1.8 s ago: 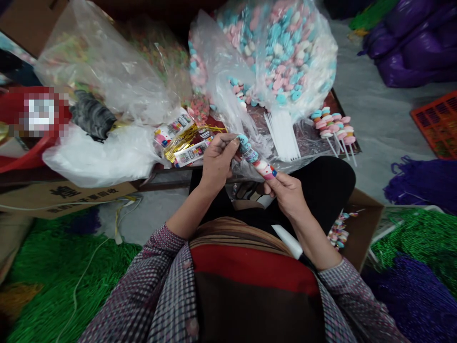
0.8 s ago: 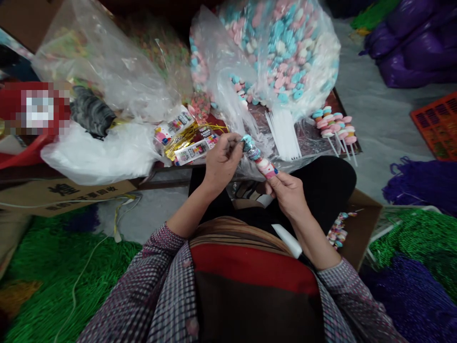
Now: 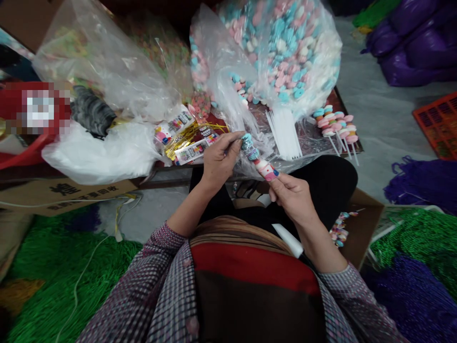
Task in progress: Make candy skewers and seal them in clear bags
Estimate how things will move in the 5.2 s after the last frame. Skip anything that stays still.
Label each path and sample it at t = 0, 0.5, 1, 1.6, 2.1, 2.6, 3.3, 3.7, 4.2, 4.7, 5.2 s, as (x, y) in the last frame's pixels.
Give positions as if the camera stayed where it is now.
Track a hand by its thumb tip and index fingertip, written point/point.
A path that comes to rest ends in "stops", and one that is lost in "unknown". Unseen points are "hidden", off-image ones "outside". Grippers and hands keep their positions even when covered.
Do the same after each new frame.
candy skewer in printed clear wrapper: (258, 159) (257, 159) (257, 161) (256, 162) (262, 143) (264, 140) (269, 146) (276, 150) (272, 153) (271, 157) (266, 148)
left hand: (241, 142)/(247, 137) (238, 139)/(241, 136) (238, 140)/(239, 143) (240, 142)/(242, 140) (261, 117)/(255, 102) (284, 145)/(275, 138) (297, 150)/(279, 144) (259, 131)/(276, 101) (289, 122)/(280, 125) (258, 106)/(281, 122) (270, 138)/(271, 119)
right hand: (267, 176)/(271, 195) (267, 174)/(270, 191) (265, 173)/(271, 191) (263, 177)/(263, 191) (263, 163)/(260, 174) (266, 161)/(261, 175) (272, 170)/(265, 182) (280, 169)/(272, 176) (274, 168)/(269, 179) (271, 168)/(266, 178) (269, 167)/(265, 181)

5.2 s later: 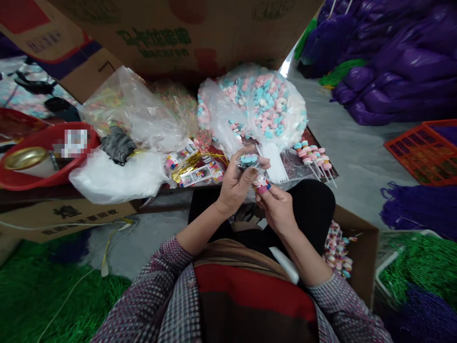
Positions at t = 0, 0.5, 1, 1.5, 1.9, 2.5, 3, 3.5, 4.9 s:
candy skewer in printed clear wrapper: (254, 171) (238, 159) (246, 149) (245, 147) (241, 150) (241, 172) (250, 177) (254, 176) (249, 175)
left hand: (254, 165)/(256, 152) (235, 136)/(233, 127) (257, 168)/(256, 165) (252, 175)/(245, 183) (250, 161)/(250, 153) (247, 181)/(246, 189) (239, 183)/(238, 187) (240, 182)/(241, 187) (250, 185)/(248, 192)
right hand: (259, 186)/(258, 199) (250, 190)/(246, 193) (254, 186)/(249, 190) (253, 185)/(248, 189) (250, 187)/(245, 191) (254, 184)/(251, 184) (253, 181)/(247, 152) (250, 175)/(250, 156) (248, 168)/(251, 161)

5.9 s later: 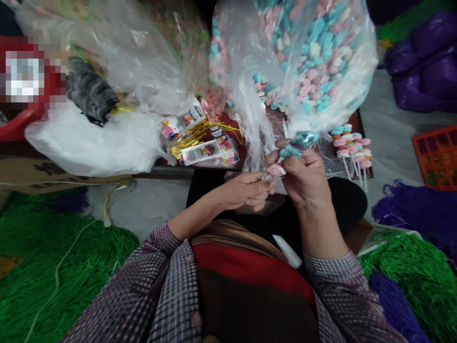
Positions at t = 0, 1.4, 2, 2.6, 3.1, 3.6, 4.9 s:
candy skewer in printed clear wrapper: (288, 155) (217, 125) (212, 121) (235, 124) (259, 139) (253, 128) (241, 151)
gold twist tie: hidden hidden (237, 120) (234, 144) (243, 157) (242, 147) (251, 165)
left hand: (279, 182)/(268, 189) (218, 148)/(220, 158) (217, 134)/(217, 149) (230, 139)/(229, 152) (241, 157)/(235, 170) (242, 142)/(238, 157) (203, 111)/(250, 156)
right hand: (282, 156)/(272, 147) (236, 128)/(232, 129) (237, 123)/(243, 130) (237, 148)/(237, 152) (241, 157)/(239, 153) (244, 148)/(241, 154) (252, 155)/(245, 161)

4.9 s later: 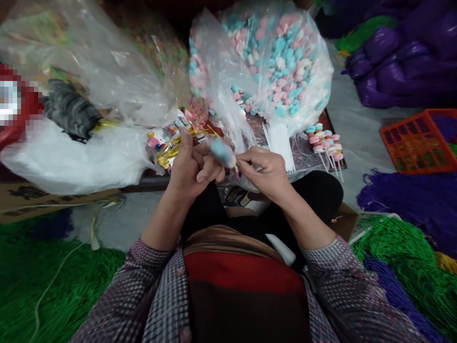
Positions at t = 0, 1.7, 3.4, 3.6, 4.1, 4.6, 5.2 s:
printed clear candy wrapper: hidden (186, 153) (232, 159) (239, 161) (242, 167) (252, 164) (247, 156)
left hand: (184, 122)/(231, 160) (192, 144)/(194, 148) (232, 150)/(225, 154) (237, 156)/(230, 162) (243, 162)/(233, 165) (249, 161)/(236, 165) (243, 151)/(230, 153)
right hand: (235, 158)/(229, 164) (339, 164)/(341, 152) (257, 153)/(255, 155) (250, 162)/(248, 155) (258, 161)/(256, 166) (276, 158)/(269, 163) (310, 152)/(305, 159)

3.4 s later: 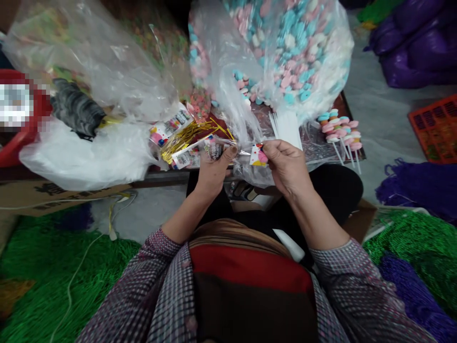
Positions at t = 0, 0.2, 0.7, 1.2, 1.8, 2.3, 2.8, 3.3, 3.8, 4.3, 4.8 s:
printed clear candy wrapper: (236, 152) (243, 154) (247, 161) (257, 157) (252, 149) (239, 141) (234, 144) (238, 150) (238, 153) (242, 150) (245, 155)
pink and blue candy skewer: hidden hidden hidden hidden (338, 128) (340, 133) (324, 149) (291, 163) (290, 165) (294, 162) (282, 168)
left hand: (235, 142)/(229, 147) (241, 149)/(234, 156) (247, 155)/(237, 159) (254, 154)/(241, 158) (247, 143)/(233, 145) (232, 130)/(229, 141) (226, 133)/(222, 142) (229, 134)/(223, 144) (231, 137)/(222, 143) (231, 141)/(224, 143) (239, 143)/(231, 148)
right hand: (262, 145)/(260, 148) (254, 155)/(253, 147) (264, 154)/(262, 159) (284, 149)/(276, 156) (323, 142)/(317, 150) (340, 148)/(336, 152) (330, 176)/(325, 174) (318, 179)/(311, 178) (323, 179)/(316, 179) (324, 177)/(320, 177) (314, 180)/(310, 183)

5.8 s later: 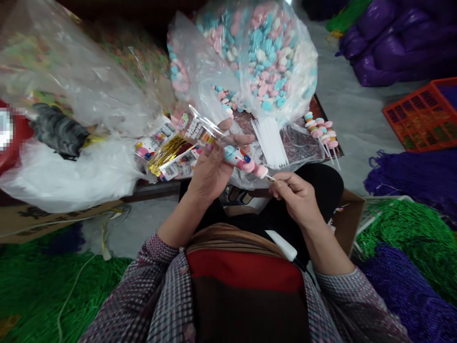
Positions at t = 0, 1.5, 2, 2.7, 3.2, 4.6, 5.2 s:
printed clear candy wrapper: (213, 137) (226, 155) (241, 139) (239, 137) (235, 137) (230, 144) (172, 133)
pink and blue candy skewer: (247, 164) (229, 158) (241, 141) (239, 137) (235, 139) (229, 144) (171, 135)
left hand: (218, 127)/(223, 125) (233, 137)/(235, 157) (253, 166)/(249, 170) (240, 155)/(242, 149) (253, 156)/(258, 163) (220, 158)/(219, 169) (178, 144)/(184, 159)
right hand: (273, 180)/(270, 182) (251, 181)/(247, 188) (253, 177)/(252, 183) (253, 175)/(251, 183) (241, 180)/(244, 196) (221, 148)/(224, 149) (217, 140)/(214, 140)

